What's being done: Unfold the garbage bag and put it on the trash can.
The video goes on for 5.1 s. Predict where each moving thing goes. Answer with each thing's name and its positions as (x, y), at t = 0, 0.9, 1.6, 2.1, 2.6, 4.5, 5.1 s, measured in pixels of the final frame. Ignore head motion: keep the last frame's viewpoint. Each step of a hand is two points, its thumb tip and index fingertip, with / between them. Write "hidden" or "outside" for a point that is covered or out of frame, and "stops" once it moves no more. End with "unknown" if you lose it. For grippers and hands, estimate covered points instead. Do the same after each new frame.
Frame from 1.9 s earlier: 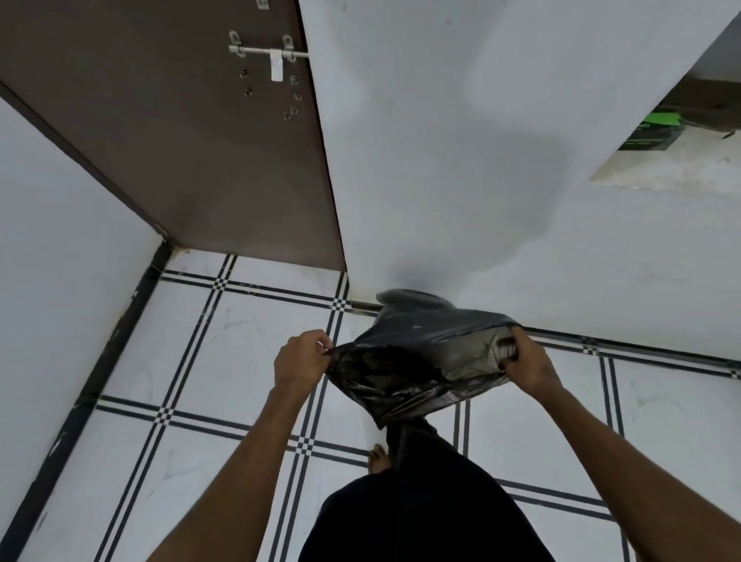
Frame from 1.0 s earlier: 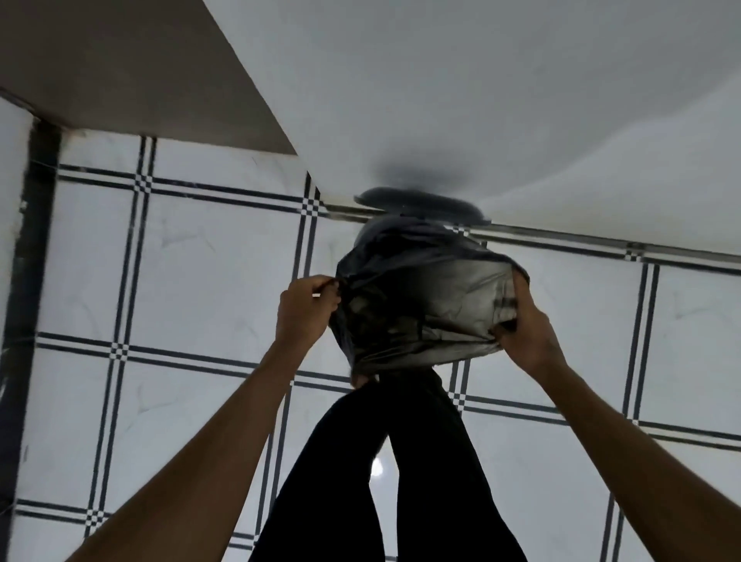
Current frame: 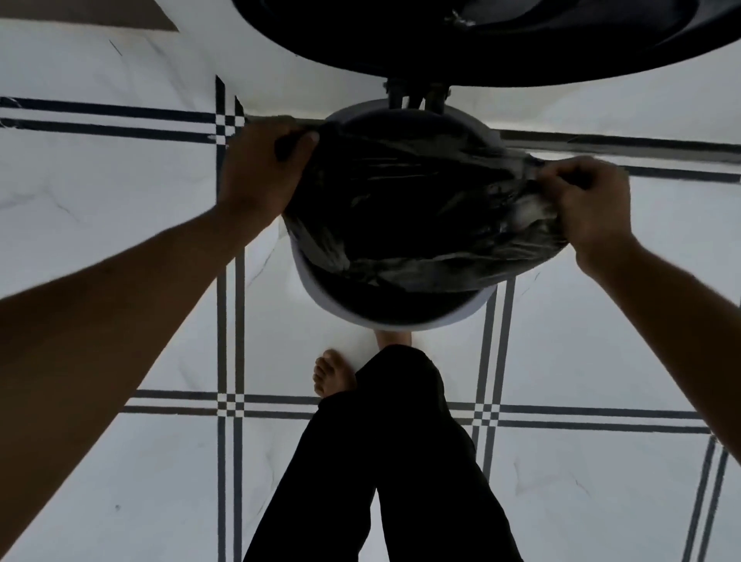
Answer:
black plastic garbage bag: (419, 206) (404, 199) (398, 200) (397, 206) (398, 209) (399, 211) (401, 247)
left hand: (315, 130)/(315, 140) (285, 189)/(278, 166) (276, 232)/(288, 212) (302, 249)/(292, 221) (292, 283)/(297, 275) (301, 257)/(312, 244) unknown
right hand: (540, 180)/(536, 183) (525, 224)/(511, 205) (491, 301)/(487, 307) (475, 315)/(475, 316) (465, 315)/(460, 320) (494, 258)/(506, 240) (494, 259)/(501, 229)

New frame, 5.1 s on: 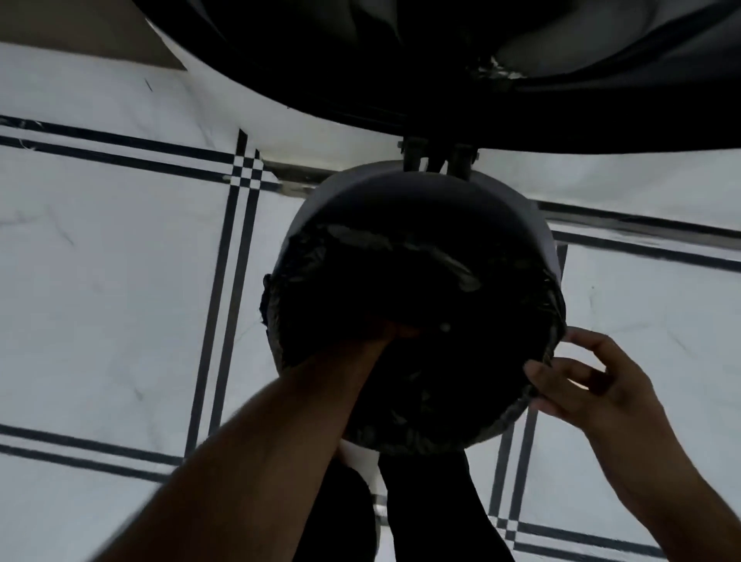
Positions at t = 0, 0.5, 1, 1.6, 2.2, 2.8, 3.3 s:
black plastic garbage bag: (415, 334) (416, 314) (415, 307) (408, 302) (412, 298) stops
right hand: (538, 373)/(546, 330) (535, 370)/(549, 337) (566, 276)/(601, 244) (461, 245)/(500, 217) (520, 196)/(521, 192) (546, 281)/(547, 272) (578, 312)/(576, 326)

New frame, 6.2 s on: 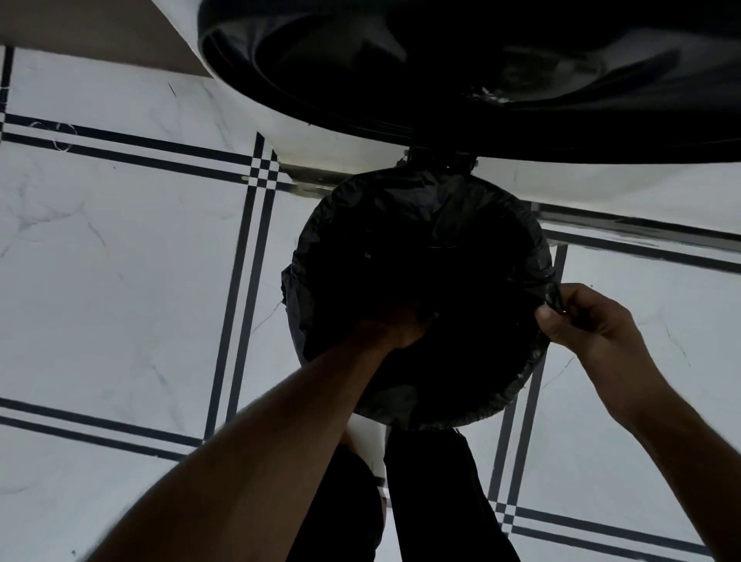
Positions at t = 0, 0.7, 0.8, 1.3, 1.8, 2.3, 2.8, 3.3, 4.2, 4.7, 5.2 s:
black plastic garbage bag: (421, 297) (425, 297) (421, 301) (421, 301) (421, 301) (421, 296) (420, 300) (418, 295) (419, 289) (417, 287) (422, 319)
left hand: (436, 318)/(422, 301) (271, 303)/(289, 282) (250, 296)/(270, 275) (94, 55)/(182, 79) (280, 371)/(304, 367) (289, 363)/(332, 369) (260, 313)/(274, 305) (262, 285)/(300, 287) (286, 194)/(301, 224) (346, 149)/(346, 189) (171, 13)/(234, 27)
right hand: (538, 310)/(530, 301) (575, 291)/(564, 281) (618, 290)/(595, 284) outside (543, 402)/(493, 403) (549, 384)/(499, 380) (583, 342)/(543, 353) (606, 340)/(560, 332) (552, 232)/(536, 242) (509, 171)/(493, 200) outside

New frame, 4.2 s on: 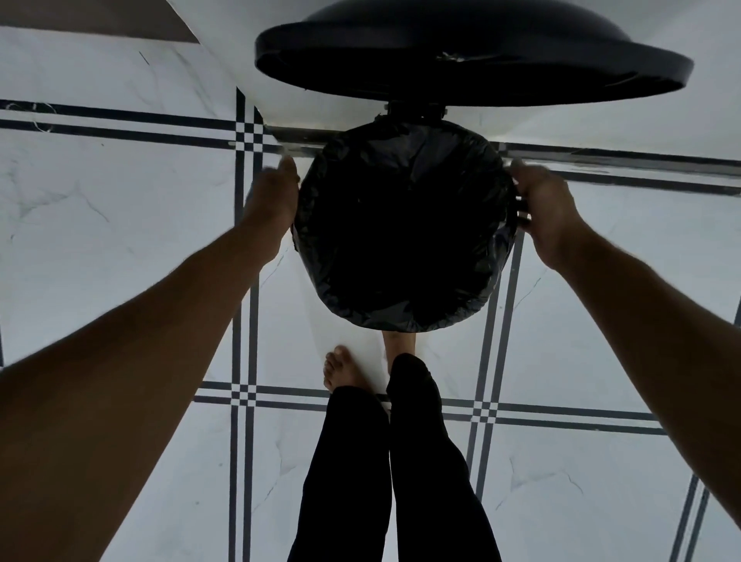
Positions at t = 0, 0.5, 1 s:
left hand: (289, 154)/(302, 180) (336, 110)/(338, 145) (233, 33)/(270, 36)
right hand: (508, 165)/(497, 174) (472, 117)/(461, 143) (692, 30)/(651, 36)

